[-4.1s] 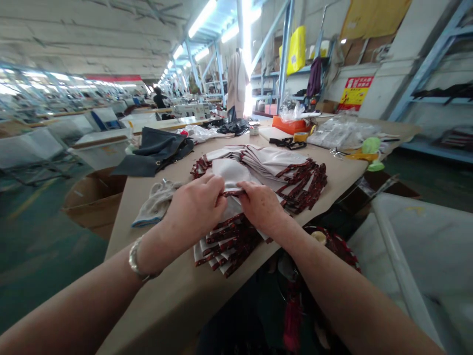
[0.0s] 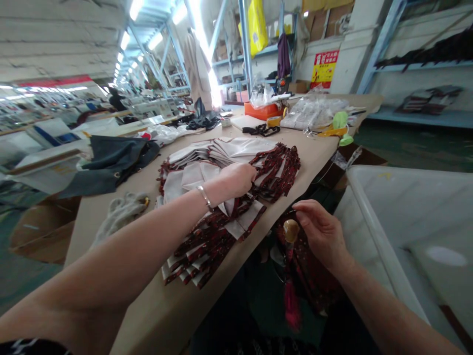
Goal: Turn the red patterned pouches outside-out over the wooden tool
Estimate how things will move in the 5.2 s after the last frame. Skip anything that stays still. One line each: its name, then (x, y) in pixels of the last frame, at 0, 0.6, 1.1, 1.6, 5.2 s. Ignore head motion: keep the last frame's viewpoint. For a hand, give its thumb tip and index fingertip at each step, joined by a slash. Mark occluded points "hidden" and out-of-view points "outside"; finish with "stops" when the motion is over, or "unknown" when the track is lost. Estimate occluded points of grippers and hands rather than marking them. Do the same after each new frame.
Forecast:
red patterned pouch: (231, 192) (230, 198) (251, 205) (279, 214) (282, 231)
left hand: (247, 185)/(250, 189) (240, 177)/(237, 181) unknown
right hand: (298, 213)/(293, 209) (235, 191)/(243, 168) unknown

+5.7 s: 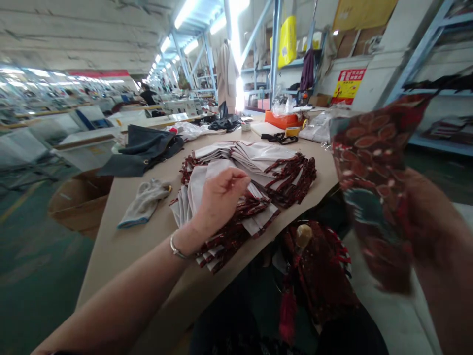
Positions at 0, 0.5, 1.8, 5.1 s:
red patterned pouch: (375, 187) (326, 271) (321, 277) (321, 277)
red patterned pouch: (230, 183) (230, 185) (232, 171) (287, 238)
left hand: (247, 181)/(249, 181) (240, 182)/(238, 179) (222, 177)/(227, 181) (267, 237)/(268, 236)
right hand: (369, 170)/(349, 169) (329, 236)/(331, 227) (252, 184)/(246, 173) (306, 248)/(300, 236)

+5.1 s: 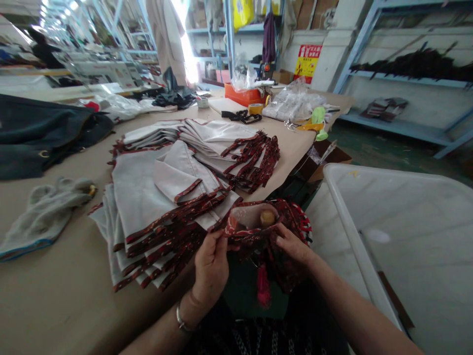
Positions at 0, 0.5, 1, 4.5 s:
red patterned pouch: (251, 229) (274, 245) (293, 257) (293, 257)
red patterned pouch: (180, 174) (180, 174) (182, 175) (262, 234)
left hand: (228, 234)/(229, 232) (180, 175)/(185, 175) (190, 181)/(195, 184) (246, 242)/(245, 247)

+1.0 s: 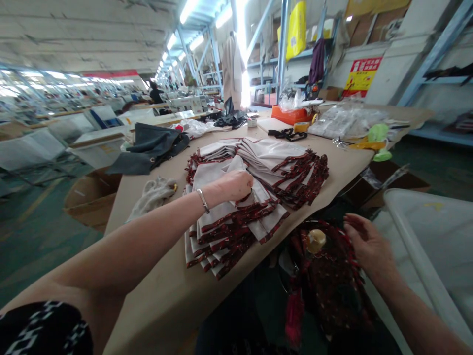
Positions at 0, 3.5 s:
red patterned pouch: (240, 182) (306, 252)
left hand: (247, 188)/(249, 191) (290, 255)/(288, 260)
right hand: (345, 227)/(345, 219) (329, 255)/(321, 245)

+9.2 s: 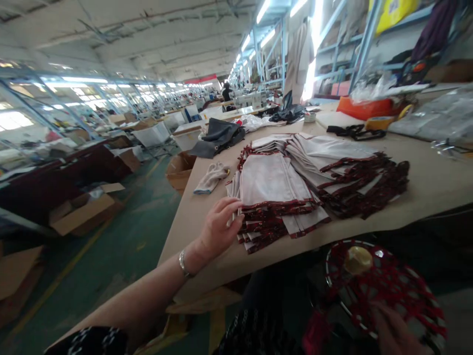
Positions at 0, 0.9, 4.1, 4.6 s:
red patterned pouch: (268, 182) (264, 166) (329, 255) (407, 215)
left hand: (240, 218)/(246, 208) (243, 177)/(249, 175) (339, 274)/(335, 259) (347, 238)/(348, 233)

